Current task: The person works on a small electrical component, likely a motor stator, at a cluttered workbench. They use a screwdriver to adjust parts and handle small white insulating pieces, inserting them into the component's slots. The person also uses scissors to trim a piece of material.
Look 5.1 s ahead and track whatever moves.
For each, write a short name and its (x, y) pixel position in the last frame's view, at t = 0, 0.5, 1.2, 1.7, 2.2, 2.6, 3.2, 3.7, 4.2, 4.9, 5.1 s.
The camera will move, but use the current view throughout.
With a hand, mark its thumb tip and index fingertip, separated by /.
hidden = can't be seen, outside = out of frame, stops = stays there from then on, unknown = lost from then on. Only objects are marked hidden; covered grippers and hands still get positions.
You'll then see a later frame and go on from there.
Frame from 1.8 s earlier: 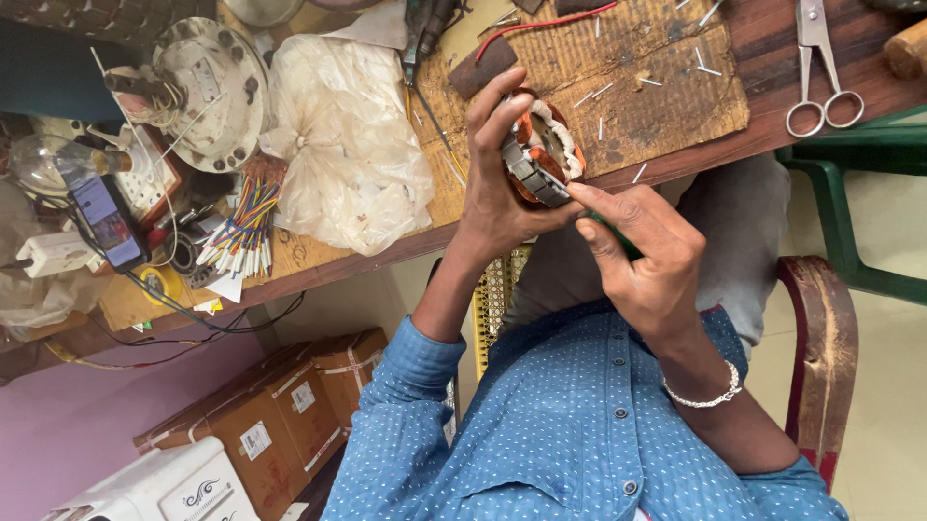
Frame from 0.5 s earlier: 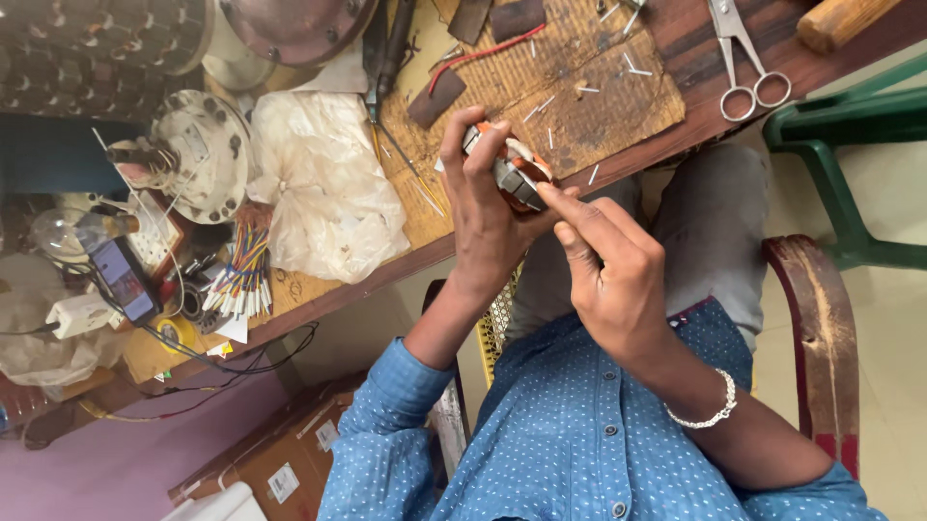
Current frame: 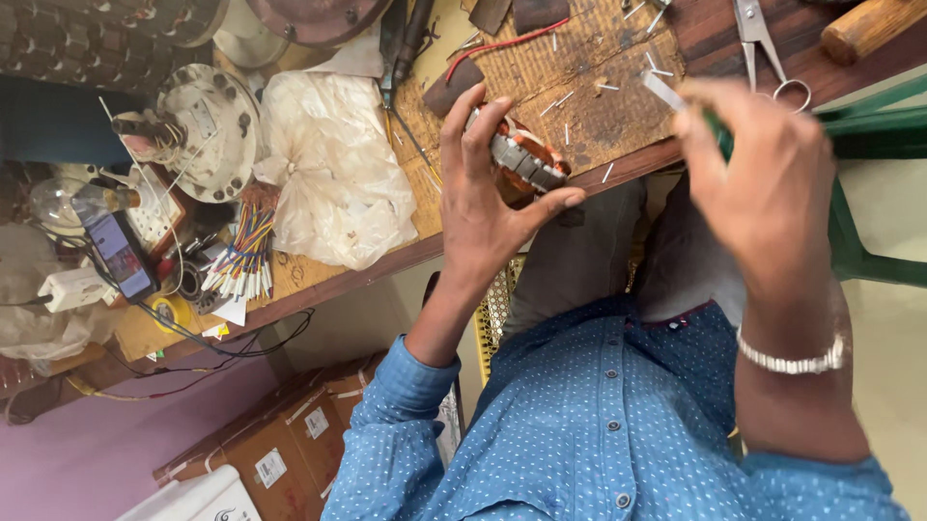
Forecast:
motor stator with copper windings: (524, 153) (522, 139) (542, 123) (527, 129) (526, 140) (528, 137) (522, 152) (508, 146) (500, 136) stops
green-handled screwdriver: (701, 116) (606, 62) stops
left hand: (580, 195)/(498, 100) (557, 177)/(468, 95) (501, 182)/(472, 130) (521, 172)/(483, 121) (502, 188)/(465, 107) (441, 217)/(456, 156) (457, 225)/(441, 195) (504, 206)/(496, 177) (497, 196)/(494, 175) (507, 198)/(502, 175) (506, 198)/(497, 180)
right hand: (685, 115)/(692, 89) (584, 164)/(594, 103) (579, 116)/(567, 68) (554, 143)/(544, 78) (556, 144)/(551, 87) (567, 115)/(537, 110) (550, 123)/(548, 106) (542, 94)/(545, 80) (583, 95)/(568, 95) (677, 86)/(660, 77) (674, 91)/(657, 82)

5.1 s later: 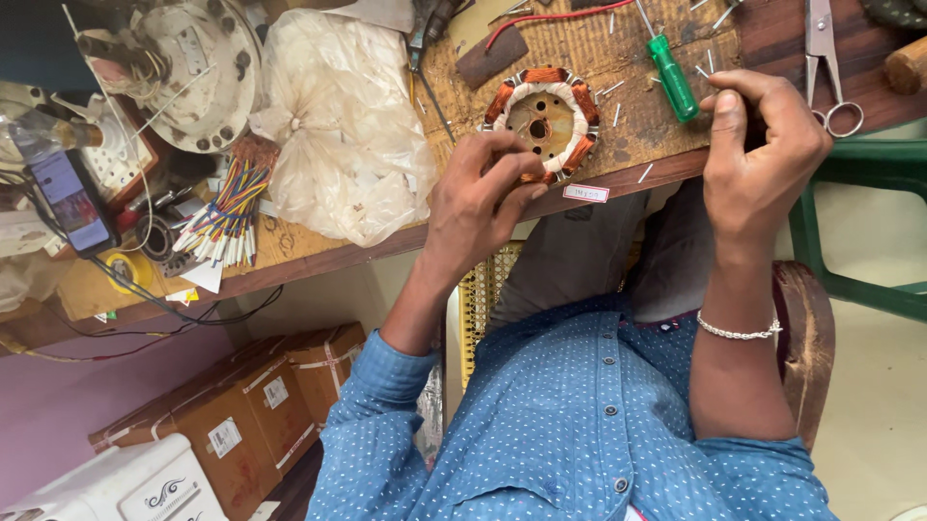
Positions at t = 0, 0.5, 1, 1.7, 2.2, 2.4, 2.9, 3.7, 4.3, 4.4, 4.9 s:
motor stator with copper windings: (542, 124) (544, 123) (544, 122) (545, 121) (542, 125) (545, 128) (543, 125) (545, 126) (570, 128) (583, 136) (545, 154)
left hand: (540, 188)/(534, 169) (512, 178)/(502, 148) (522, 182)/(512, 164) (548, 187)/(530, 149) (538, 190)/(540, 166) (537, 191)/(529, 170) (552, 181)/(530, 166) (564, 163)/(534, 131) (584, 190)/(570, 76) (603, 191)/(592, 110) (522, 189)/(489, 126)
right hand: (734, 97)/(719, 85) (734, 101)/(718, 89) (731, 110)/(717, 90) (732, 113)/(720, 90) (730, 108)/(715, 89) (726, 104)/(714, 90) (727, 110)/(717, 93) (719, 109)/(714, 95) (649, 147)/(675, 83) (613, 164)/(635, 81) (582, 153)/(567, 115)

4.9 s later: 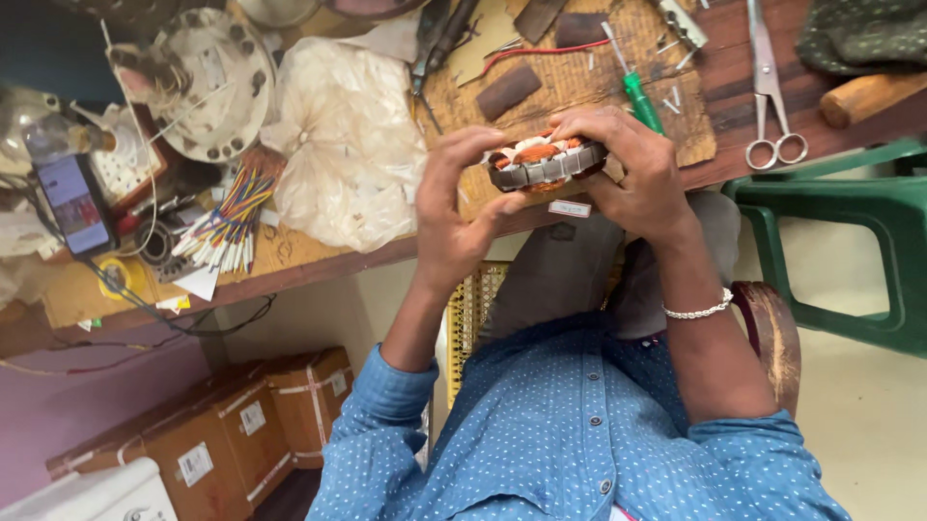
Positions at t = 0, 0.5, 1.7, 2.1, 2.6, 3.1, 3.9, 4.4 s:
motor stator with copper windings: (546, 164) (547, 161) (559, 149) (554, 159) (547, 172) (549, 179) (550, 170) (545, 158)
left hand: (526, 194)/(496, 138) (555, 187)/(543, 140) (567, 178)/(544, 118) (564, 213)/(537, 118) (538, 205)/(520, 126) (554, 210)/(541, 146) (551, 206)/(539, 149) (543, 191)/(533, 134)
right hand: (578, 165)/(565, 130) (557, 171)/(564, 128) (569, 159)/(570, 115) (577, 169)/(575, 122) (558, 211)/(570, 126) (562, 201)/(565, 133) (563, 194)/(563, 136) (558, 185)/(560, 126)

